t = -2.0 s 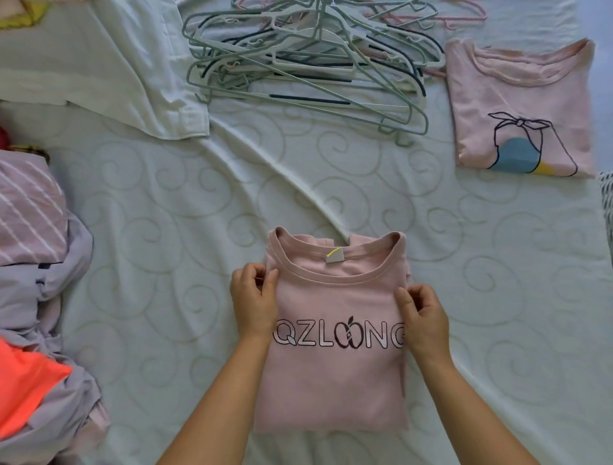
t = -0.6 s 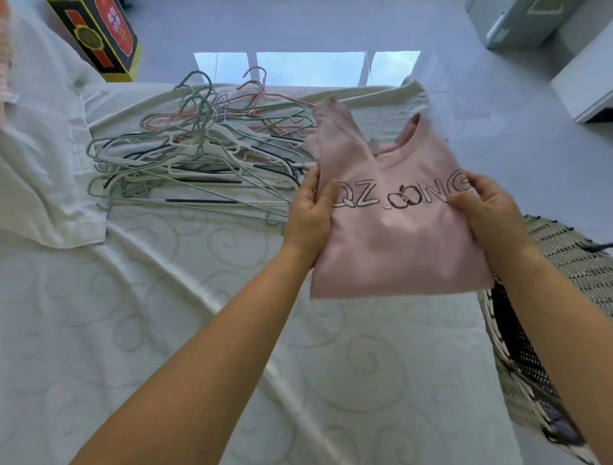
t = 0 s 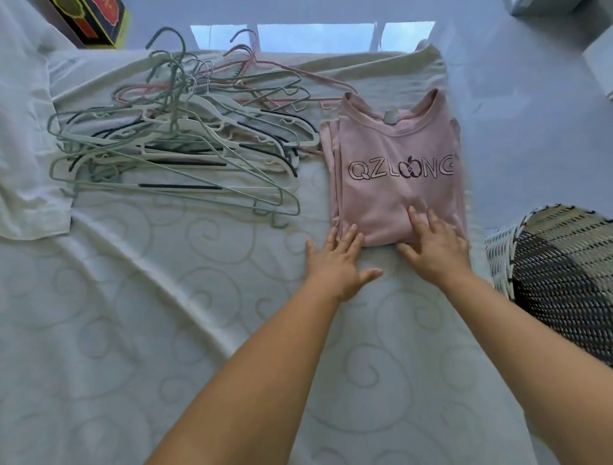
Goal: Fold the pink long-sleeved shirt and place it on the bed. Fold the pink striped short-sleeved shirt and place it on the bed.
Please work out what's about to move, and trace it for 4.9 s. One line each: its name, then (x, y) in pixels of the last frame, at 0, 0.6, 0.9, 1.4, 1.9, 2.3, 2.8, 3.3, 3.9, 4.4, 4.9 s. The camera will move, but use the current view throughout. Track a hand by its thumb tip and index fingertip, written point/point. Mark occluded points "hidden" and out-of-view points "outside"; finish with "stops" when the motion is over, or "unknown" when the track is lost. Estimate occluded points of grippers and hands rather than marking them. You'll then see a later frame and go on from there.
pink striped shirt with bunny patch: outside outside outside outside outside (5, 453) (126, 437) outside hidden hidden hidden
left hand: (378, 265)/(358, 229) (60, 350)/(98, 355) outside outside outside outside (86, 402)/(65, 418) outside/(24, 407) unknown
right hand: (397, 240)/(413, 203) (302, 297)/(313, 290) (94, 396)/(90, 413) outside outside (80, 387)/(13, 390) (238, 383)/(224, 371) (197, 458)/(193, 414) unknown

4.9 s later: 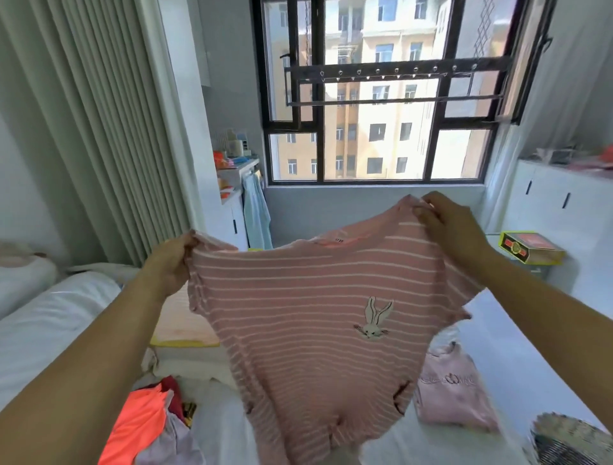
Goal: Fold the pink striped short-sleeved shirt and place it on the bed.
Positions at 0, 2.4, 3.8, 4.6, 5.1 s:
pink striped shirt with bunny patch: (326, 331) (342, 425) (345, 459) (373, 426) (362, 408)
left hand: (198, 236)/(208, 240) (211, 389)/(215, 386) outside (271, 445)/(270, 437) (253, 381)/(253, 377)
right hand: (416, 204)/(416, 212) (434, 389)/(447, 402) outside (469, 454)/(473, 453) (437, 354)/(439, 357)

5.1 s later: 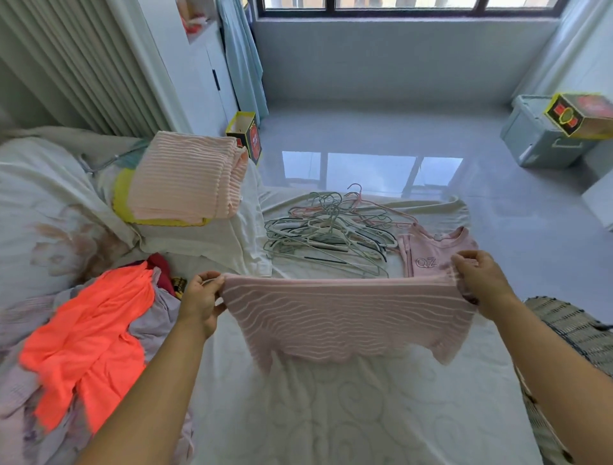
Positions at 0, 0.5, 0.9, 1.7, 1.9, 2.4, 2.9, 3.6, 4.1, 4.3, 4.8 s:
pink striped shirt with bunny patch: (347, 314) (339, 307) (338, 281) (337, 312) (346, 334) (348, 329) (346, 300) (347, 296) (334, 285) (329, 343) (330, 365)
left hand: (222, 277)/(220, 275) (216, 259)/(211, 254) (215, 246)/(213, 241) (195, 278)/(192, 265) (191, 297)/(187, 283) (202, 268)/(196, 261) (202, 268)/(194, 263) (205, 214)/(199, 216) (200, 289)/(207, 292) (221, 363)/(229, 371) (249, 412)/(252, 423)
right hand: (451, 255)/(452, 256) (429, 284)/(429, 269) (446, 250)/(443, 241) (473, 283)/(467, 271) (490, 314)/(477, 295) (473, 283)/(469, 274) (477, 264)/(476, 260) (482, 218)/(477, 217) (448, 283)/(448, 295) (433, 387)/(432, 386) (341, 329)/(344, 323)

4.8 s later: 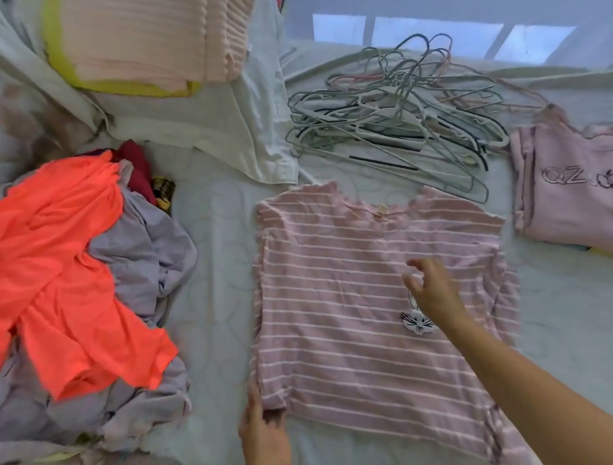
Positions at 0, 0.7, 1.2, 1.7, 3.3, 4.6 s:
pink striped shirt with bunny patch: (375, 316) (375, 314) (389, 321) (387, 324) hidden (374, 320)
left hand: (261, 381)/(267, 384) (304, 402)/(300, 383) (286, 378)/(300, 371) (290, 410)/(306, 422) unknown
right hand: (404, 276)/(408, 266) (314, 225)/(332, 210) (328, 230)/(338, 223) (319, 198)/(340, 177) unknown

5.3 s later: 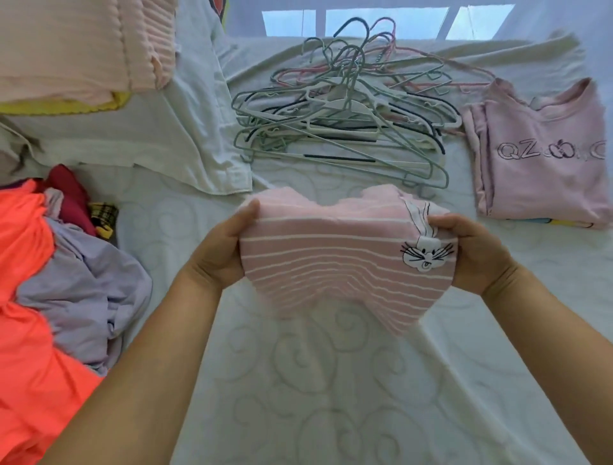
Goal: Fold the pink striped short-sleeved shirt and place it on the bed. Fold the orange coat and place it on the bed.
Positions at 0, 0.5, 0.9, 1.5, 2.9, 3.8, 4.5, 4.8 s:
pink striped shirt with bunny patch: (345, 257) (344, 340) (339, 338) (350, 341) (365, 343) (608, 147) (594, 171) (594, 171)
left hand: (271, 204)/(293, 205) (286, 399)/(294, 372) (289, 304)/(265, 291) (277, 314)/(278, 302) (298, 331)/(291, 320) (500, 197)/(475, 184) (410, 283)/(399, 275) (281, 308)/(285, 312)
right hand: (433, 225)/(390, 218) (408, 399)/(385, 368) (386, 302)/(402, 302) (421, 320)/(421, 320) (410, 346)/(403, 339) outside (542, 223)/(533, 204) (368, 306)/(366, 297)

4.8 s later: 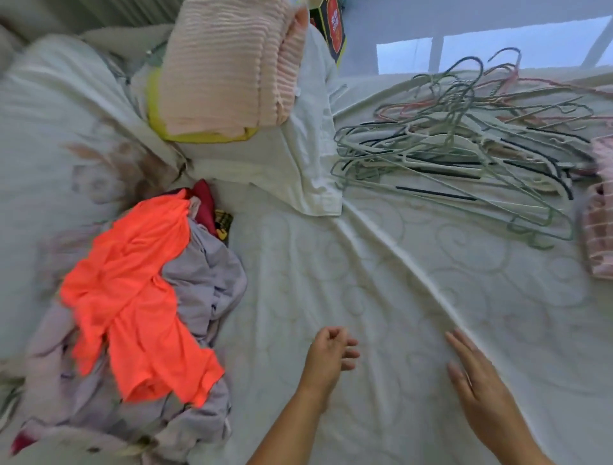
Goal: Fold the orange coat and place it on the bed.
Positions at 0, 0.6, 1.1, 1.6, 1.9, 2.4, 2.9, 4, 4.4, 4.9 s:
bright orange coat with dark trim: (139, 297) (157, 293) (247, 321) (240, 418) hidden hidden hidden hidden hidden hidden
left hand: (346, 332)/(349, 337) (135, 266)/(131, 264) (225, 345)/(220, 343) (246, 312)/(255, 342) unknown
right hand: (438, 355)/(439, 344) (249, 313)/(249, 305) (233, 275)/(245, 270) outside unknown

